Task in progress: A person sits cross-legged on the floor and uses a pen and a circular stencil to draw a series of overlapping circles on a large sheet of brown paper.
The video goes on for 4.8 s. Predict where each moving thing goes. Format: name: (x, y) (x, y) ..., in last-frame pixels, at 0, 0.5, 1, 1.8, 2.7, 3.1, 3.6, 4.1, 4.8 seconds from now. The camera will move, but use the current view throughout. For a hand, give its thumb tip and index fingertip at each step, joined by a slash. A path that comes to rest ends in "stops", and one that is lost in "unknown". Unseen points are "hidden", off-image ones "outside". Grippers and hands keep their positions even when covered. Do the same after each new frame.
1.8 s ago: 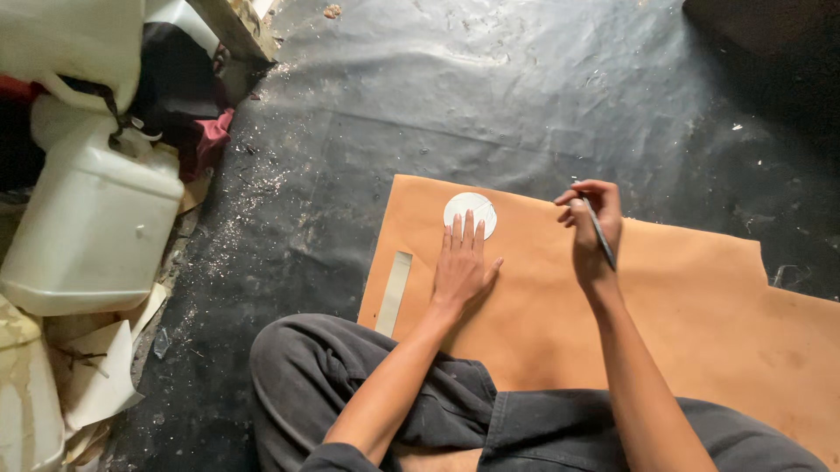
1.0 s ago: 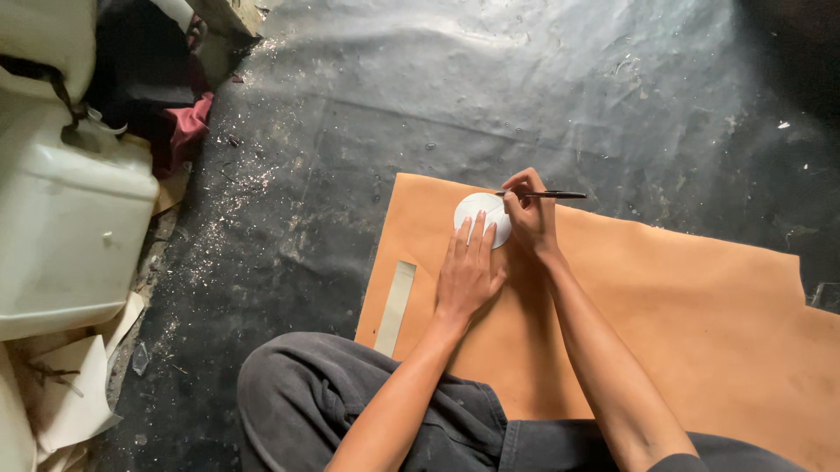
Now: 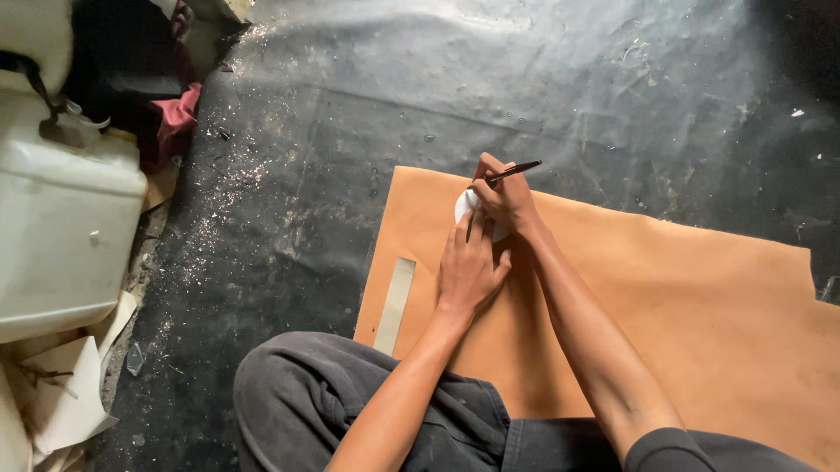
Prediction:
black pen: (505, 173) (497, 164) (516, 160) (545, 195) (511, 234) (496, 228) (568, 190) (483, 200) (478, 209)
left hand: (507, 261)/(491, 228) (510, 256)/(487, 250) (506, 256)/(491, 224) (483, 236)/(498, 216) (482, 226)/(495, 218) (482, 220)/(487, 221) (515, 242)/(499, 226) (533, 265)/(500, 240) (534, 264)/(500, 242)
right hand: (477, 191)/(480, 191) (470, 187)/(476, 187) (488, 184)/(496, 182) (520, 214)/(528, 213) (488, 252)/(491, 246) (463, 250)/(474, 239) (527, 208)/(526, 211) (466, 239)/(462, 234) (463, 241)/(468, 238)

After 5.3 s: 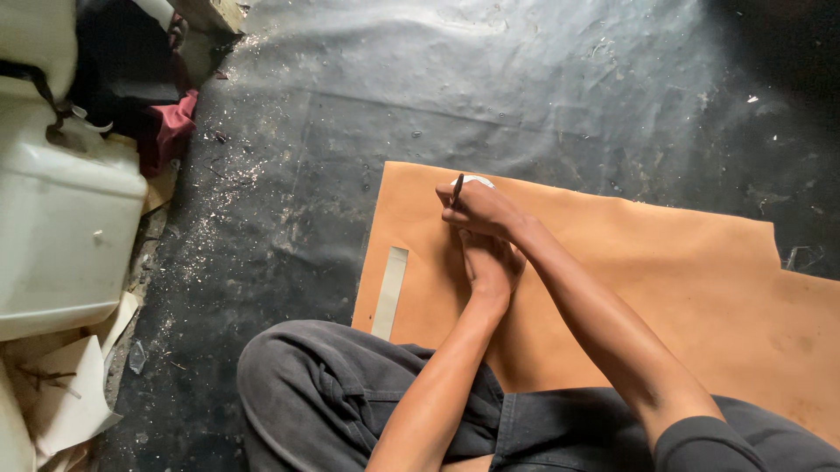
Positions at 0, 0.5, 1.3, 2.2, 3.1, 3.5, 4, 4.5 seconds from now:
black pen: (455, 193) (455, 169) (490, 150) (546, 261) (536, 252) (535, 252) (539, 260) (569, 246)
left hand: (518, 247)/(489, 239) (521, 247)/(494, 229) (519, 246)/(494, 218) (489, 259)/(486, 217) (489, 260)/(490, 217) (491, 259)/(490, 220) (495, 257)/(490, 216) (499, 259)/(492, 214)
right hand: (446, 221)/(451, 216) (443, 194)/(448, 192) (472, 173)/(471, 173) (531, 239)/(525, 230) (527, 240)/(521, 235) (526, 240)/(521, 236) (523, 246)/(522, 240) (558, 221)/(544, 214)

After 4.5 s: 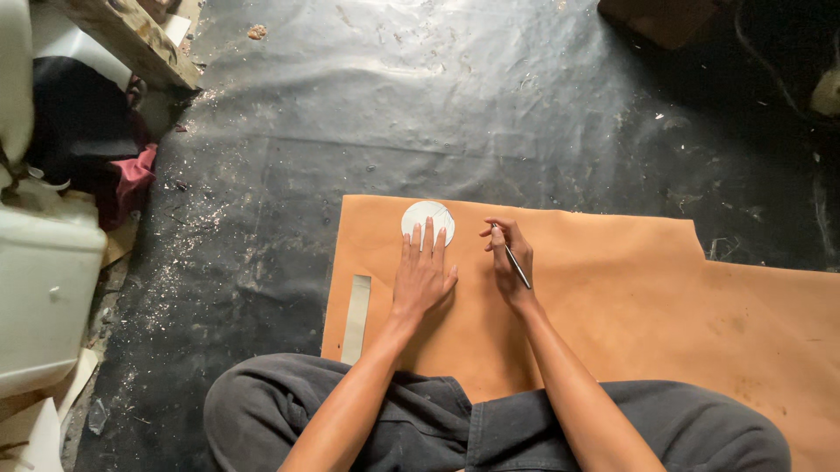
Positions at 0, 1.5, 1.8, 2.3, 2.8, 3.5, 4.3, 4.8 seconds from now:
black pen: (512, 258) (512, 263) (514, 263) (488, 201) (485, 207) (475, 206) (474, 184) (501, 180)
white circular stencil: (428, 226) (484, 226) stops
left hand: (455, 277)/(444, 236) (502, 284)/(497, 241) (501, 285)/(495, 240) (509, 287)/(494, 249) (506, 277)/(490, 245) (512, 273)/(487, 256) (506, 272)/(486, 261) (500, 272)/(487, 242)
right hand: (499, 237)/(487, 231) (500, 258)/(493, 241) (502, 257)/(494, 240) (468, 227)/(464, 226) (462, 226)/(462, 226) (460, 229)/(463, 228) (462, 213)/(464, 212) (485, 205)/(486, 205)

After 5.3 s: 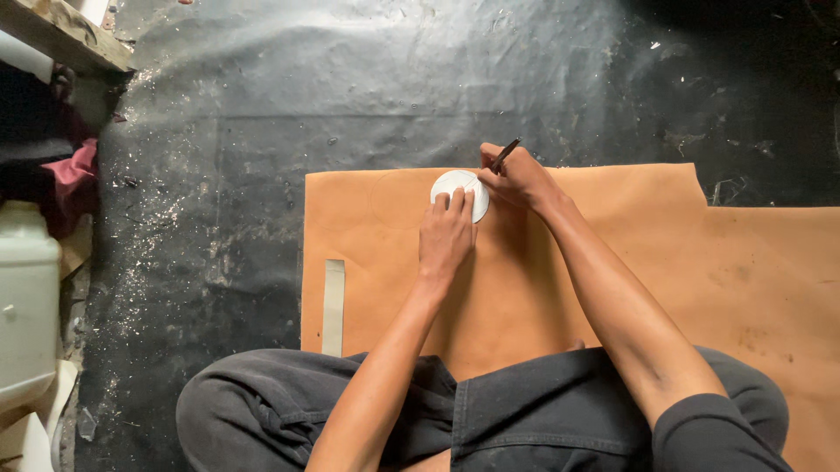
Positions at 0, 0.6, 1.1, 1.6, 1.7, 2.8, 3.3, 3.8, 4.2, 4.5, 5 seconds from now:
black pen: (501, 157) (505, 187) (484, 206) (515, 173) (494, 160) (465, 163) (455, 171) (436, 182) (433, 190) (523, 154) (486, 226)
left hand: (467, 228)/(470, 197) (458, 222)/(469, 210) (460, 223)/(461, 213) (477, 227)/(470, 208) (497, 236)/(486, 208) (514, 246)/(472, 212) (514, 237)/(479, 213) (503, 233)/(479, 221) (496, 235)/(483, 237) (470, 209)/(468, 207) (459, 207)/(452, 202)
right hand: (485, 181)/(490, 180) (484, 211)/(485, 208) (465, 233)/(465, 228) (489, 193)/(487, 195) (474, 192)/(469, 187) (445, 190)/(446, 191) (440, 194)/(441, 194) (430, 209)/(435, 206) (426, 224)/(445, 221) (488, 173)/(490, 174) (457, 240)/(458, 235)

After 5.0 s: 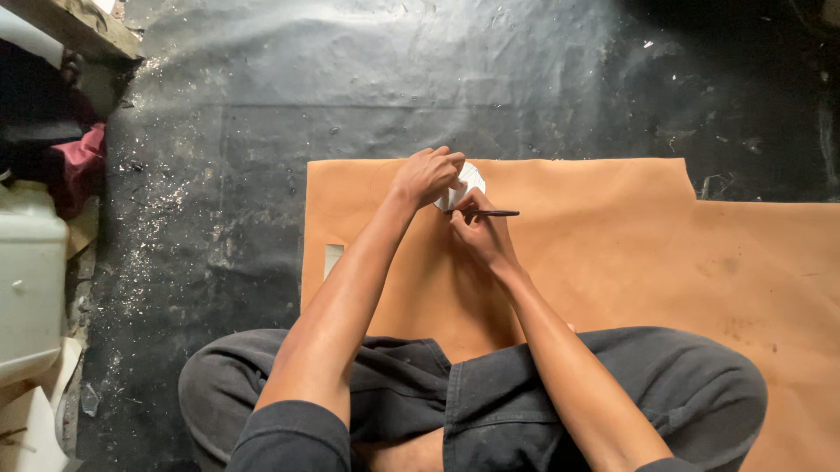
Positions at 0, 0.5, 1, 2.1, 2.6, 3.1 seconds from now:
black pen: (484, 212) (474, 206) (474, 212) (583, 180) (599, 213) (552, 231)
white circular stencil: (458, 187) (457, 185) (457, 187) (459, 187) (518, 191) (533, 185)
left hand: (459, 195)/(452, 190) (446, 201)/(446, 206) (445, 200)/(447, 202) (463, 212)/(472, 189) (533, 225)/(538, 194) (508, 257)/(503, 217)
right hand: (456, 225)/(457, 221) (448, 214)/(449, 214) (451, 216)/(453, 218) (550, 174)/(542, 173) (584, 210)/(565, 198) (547, 224)/(529, 209)

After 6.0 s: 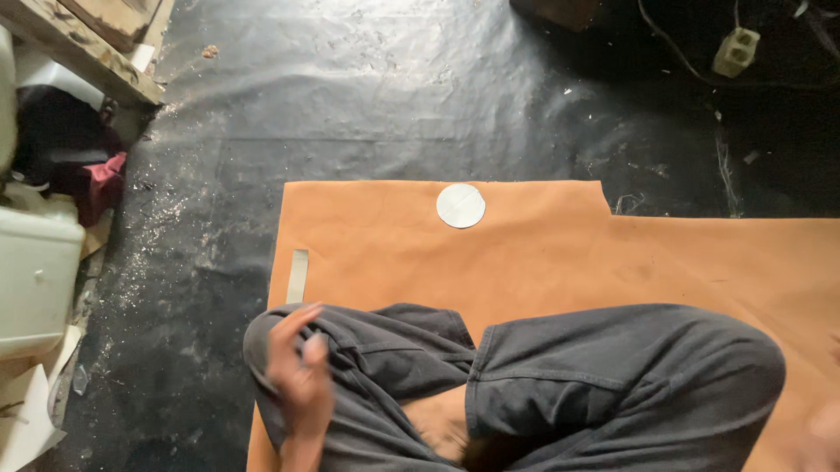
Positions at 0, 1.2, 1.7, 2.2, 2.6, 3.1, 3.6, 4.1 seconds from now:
black pen: hidden (487, 205) (508, 202) (522, 205) (509, 208) (487, 183) (454, 192) (457, 190)
left hand: (320, 349)/(322, 328) (472, 250)/(468, 222) (466, 248)/(459, 235) (493, 247)/(476, 230) (488, 250)/(473, 231) (492, 256)/(474, 227) (486, 262)/(472, 236) (478, 264)/(466, 230)
right hand: (809, 307)/(785, 293) (482, 238)/(475, 207) (509, 204)/(512, 194) (521, 197)/(518, 196) (505, 202)/(502, 204) (469, 199)/(461, 199) (439, 213)/(440, 211) (440, 208)/(442, 207)

